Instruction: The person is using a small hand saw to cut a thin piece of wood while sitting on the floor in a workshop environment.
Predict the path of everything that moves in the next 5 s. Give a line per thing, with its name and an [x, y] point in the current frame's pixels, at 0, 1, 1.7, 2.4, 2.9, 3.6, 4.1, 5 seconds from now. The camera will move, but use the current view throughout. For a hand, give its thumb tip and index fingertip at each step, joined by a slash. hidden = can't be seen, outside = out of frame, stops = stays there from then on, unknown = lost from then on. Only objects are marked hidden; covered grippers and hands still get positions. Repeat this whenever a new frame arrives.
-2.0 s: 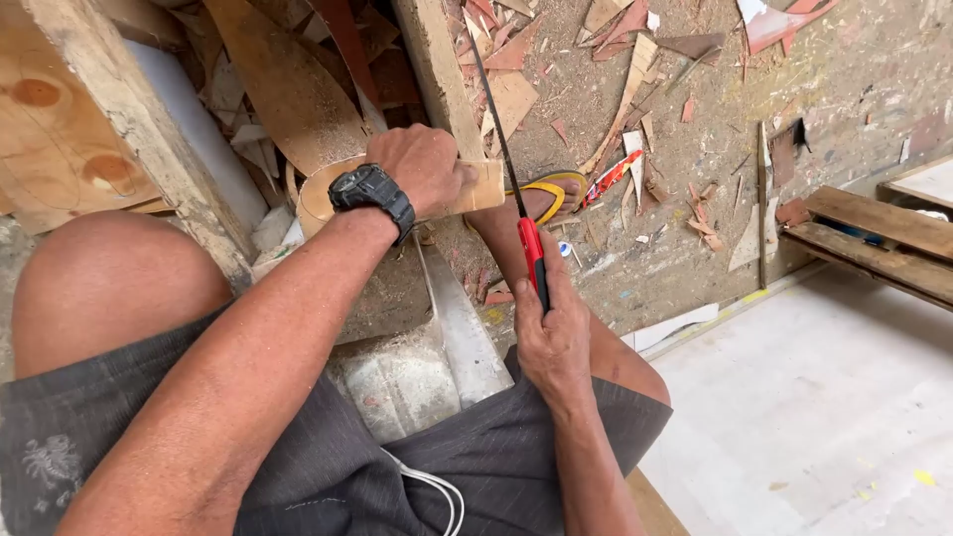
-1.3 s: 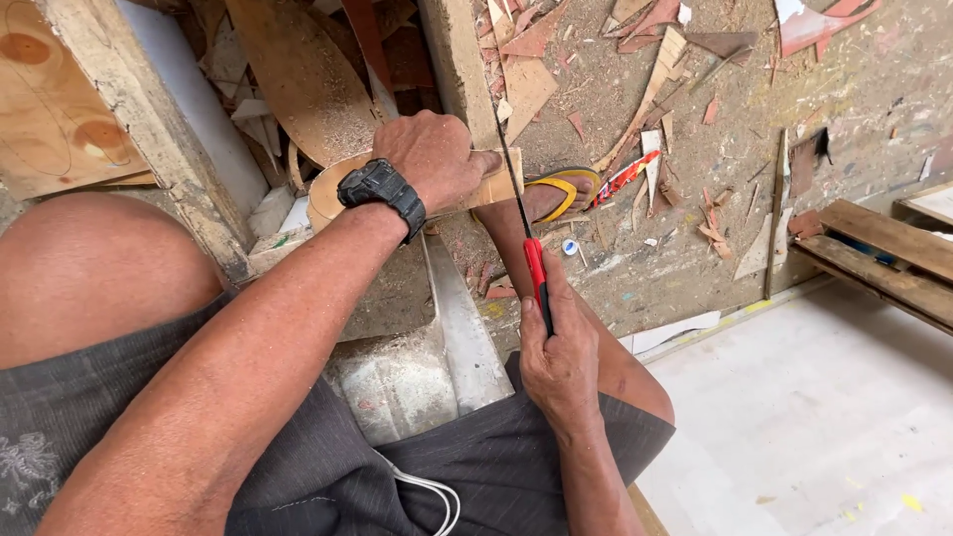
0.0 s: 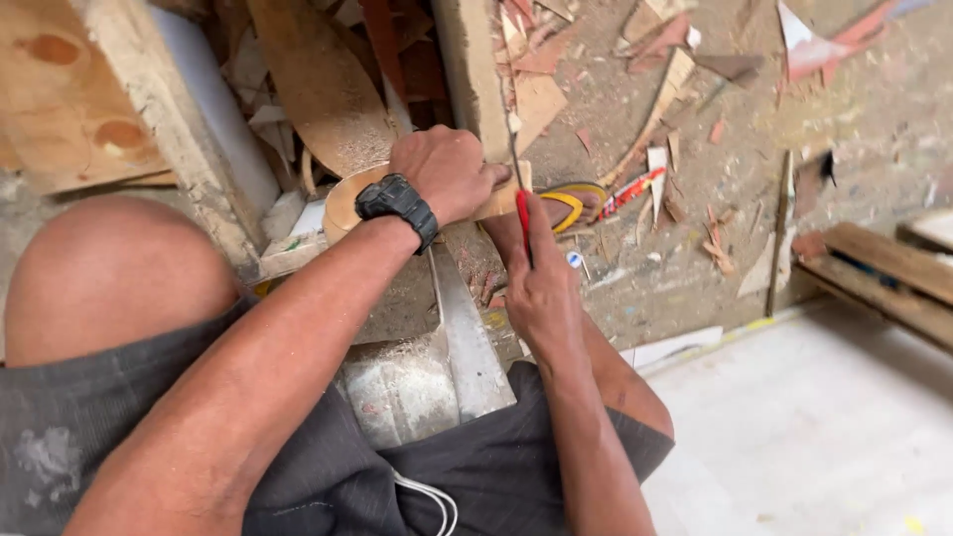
small hand saw with red and black handle: [518, 177] [532, 235] [517, 176] [532, 132] [541, 236] [519, 176] [513, 150] [533, 226]
right hand: [513, 250]/[526, 191] [540, 311]/[551, 257] [522, 246]/[531, 184] [524, 214]/[539, 153] [545, 317]/[564, 258] [520, 247]/[533, 185] [521, 221]/[527, 162] [536, 302]/[548, 239]

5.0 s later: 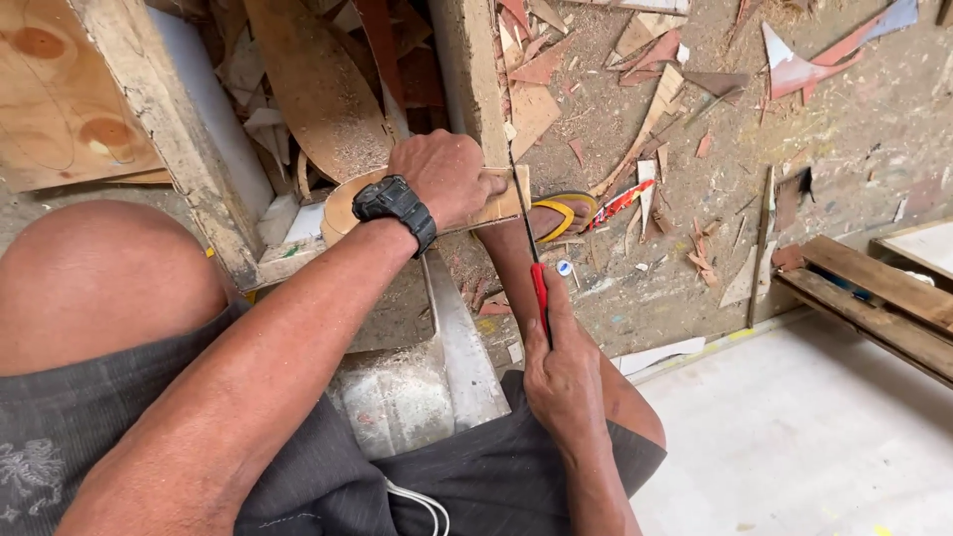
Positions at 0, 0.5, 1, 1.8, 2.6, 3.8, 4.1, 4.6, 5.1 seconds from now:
small hand saw with red and black handle: [532, 246] [518, 189] [536, 274] [518, 205] [517, 212] [529, 231] [525, 244] [540, 262] [518, 184]
left hand: [493, 182]/[457, 187] [495, 186]/[464, 190] [496, 182]/[461, 186] [493, 195]/[464, 195] [487, 195]/[462, 187] [484, 196]/[464, 198] [492, 205]/[459, 197] [492, 206]/[467, 198] [483, 198]/[467, 199]
right hand: [533, 321]/[546, 259] [519, 262]/[529, 203] [535, 352]/[549, 291] [519, 272]/[531, 216] [524, 280]/[533, 223] [533, 305]/[540, 244] [523, 313]/[537, 256] [542, 340]/[549, 277] [520, 257]/[525, 205]

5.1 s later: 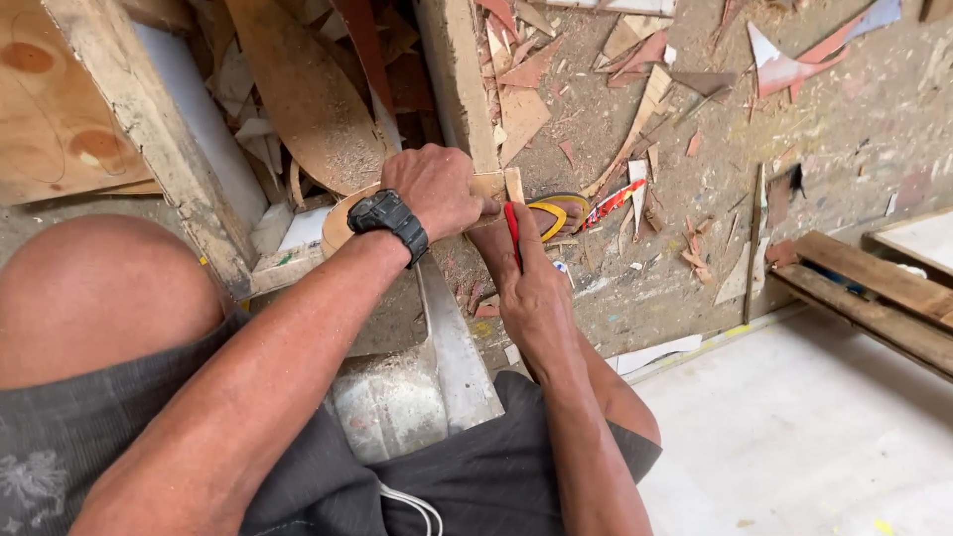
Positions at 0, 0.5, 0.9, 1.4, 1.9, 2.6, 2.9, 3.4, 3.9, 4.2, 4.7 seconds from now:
small hand saw with red and black handle: [506, 191] [516, 230] [523, 247] [531, 281] [498, 201] [491, 223] [581, 233] [539, 232] [502, 219] stops
thin paddle-shaped plywood piece: [423, 210] [424, 209] [422, 205] [413, 184] [407, 197] [386, 207] [409, 219] [457, 223] [470, 234] stops
left hand: [473, 206]/[458, 207] [478, 208]/[452, 202] [480, 204]/[451, 196] [484, 184]/[444, 177] [476, 185]/[443, 178] [488, 173]/[451, 166] [468, 194]/[434, 196] [470, 157]/[454, 179] [477, 154]/[455, 167] [478, 149]/[453, 177] [479, 141]/[453, 175]
right hand: [511, 264]/[515, 212] [516, 302]/[524, 246] [529, 326]/[537, 266] [542, 361]/[553, 298] [506, 259]/[511, 201] [510, 264]/[505, 218] [578, 313]/[598, 257] [522, 314]/[553, 258] [489, 297]/[516, 243] [493, 292]/[519, 238] [486, 295]/[513, 240]

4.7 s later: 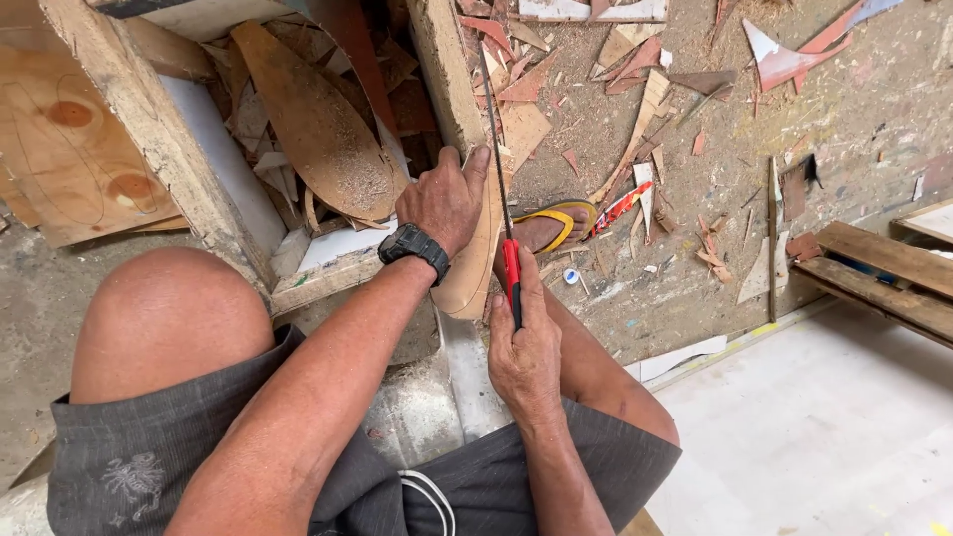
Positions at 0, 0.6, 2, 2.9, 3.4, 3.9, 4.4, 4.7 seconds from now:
small hand saw with red and black handle: [506, 220] [499, 222] [503, 212] [495, 148] [496, 204] [488, 156] [497, 205] [488, 143]
right hand: [497, 294]/[520, 239] [493, 295]/[514, 241] [501, 276]/[519, 220] [494, 220]/[512, 166] [494, 263]/[510, 210] [495, 221]/[506, 168] [500, 272]/[516, 221] [491, 228]/[503, 171]

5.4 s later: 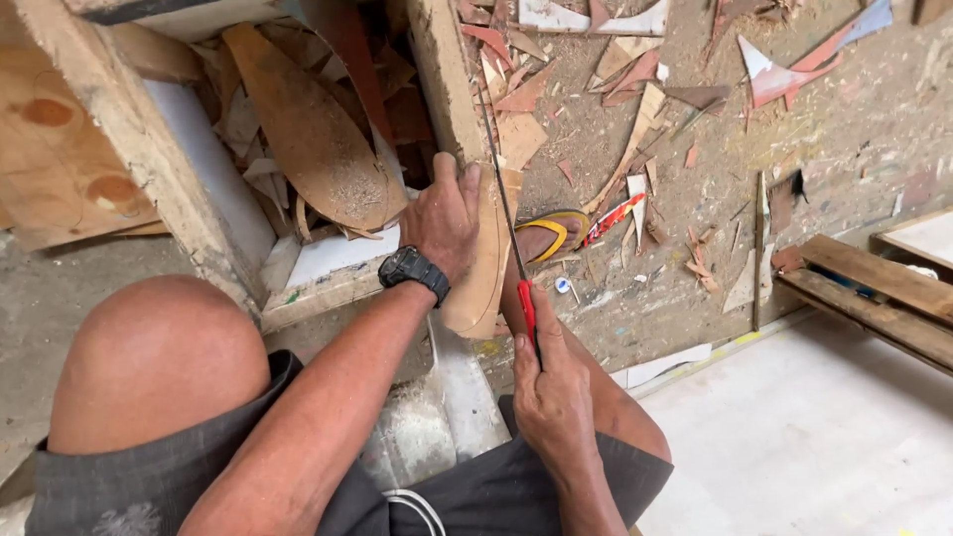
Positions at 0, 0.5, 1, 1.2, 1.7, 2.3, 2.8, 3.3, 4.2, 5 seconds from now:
small hand saw with red and black handle: [518, 262] [504, 173] [529, 255] [512, 258] [512, 248] [491, 183] [498, 200] [509, 230] [494, 197] [517, 241]
left hand: [469, 168]/[453, 181] [486, 169]/[464, 177] [475, 174]/[451, 185] [473, 177]/[450, 184] [472, 171]/[452, 181] [483, 173]/[463, 180] [476, 173]/[459, 181] [480, 198]/[463, 208] [479, 203]/[455, 220] [479, 201]/[461, 218]
right hand: [519, 342]/[537, 287] [500, 258]/[513, 201] [520, 341]/[542, 282] [510, 341]/[530, 285] [509, 333]/[532, 274] [492, 244]/[506, 184] [498, 272]/[513, 213] [517, 303]/[522, 244] [498, 256]/[511, 204] [521, 314]/[533, 252]

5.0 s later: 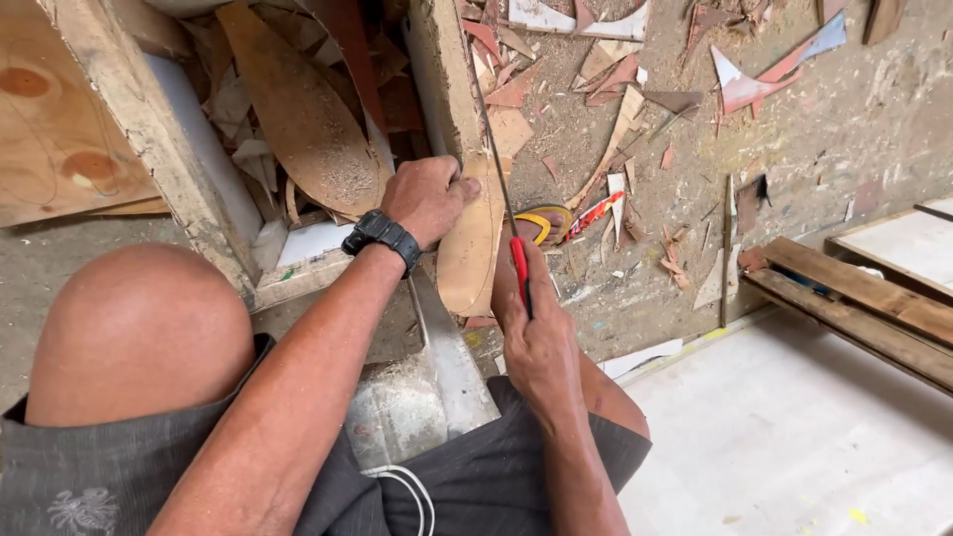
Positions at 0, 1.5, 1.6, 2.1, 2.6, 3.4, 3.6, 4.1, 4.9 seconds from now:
small hand saw with red and black handle: [512, 222] [507, 242] [509, 242] [512, 245] [507, 207] [494, 177] [502, 177] [497, 155] [498, 147]
thin paddle-shaped plywood piece: [472, 237] [473, 235] [477, 237] [479, 228] [480, 233] [478, 233] [481, 228] [485, 210] [488, 208]
left hand: [473, 183]/[454, 201] [468, 157]/[453, 174] [473, 164]/[453, 181] [478, 182]/[456, 201] [473, 188]/[454, 208] [479, 176]/[455, 196] [488, 176]/[464, 195] [482, 162]/[462, 184] [486, 157]/[468, 181]
right hand: [515, 294]/[528, 234] [503, 315]/[522, 261] [505, 312]/[523, 258] [509, 316]/[526, 258] [502, 283]/[512, 220] [498, 242]/[509, 181] [507, 247]/[520, 187] [509, 230]/[519, 170] [506, 220]/[514, 161]

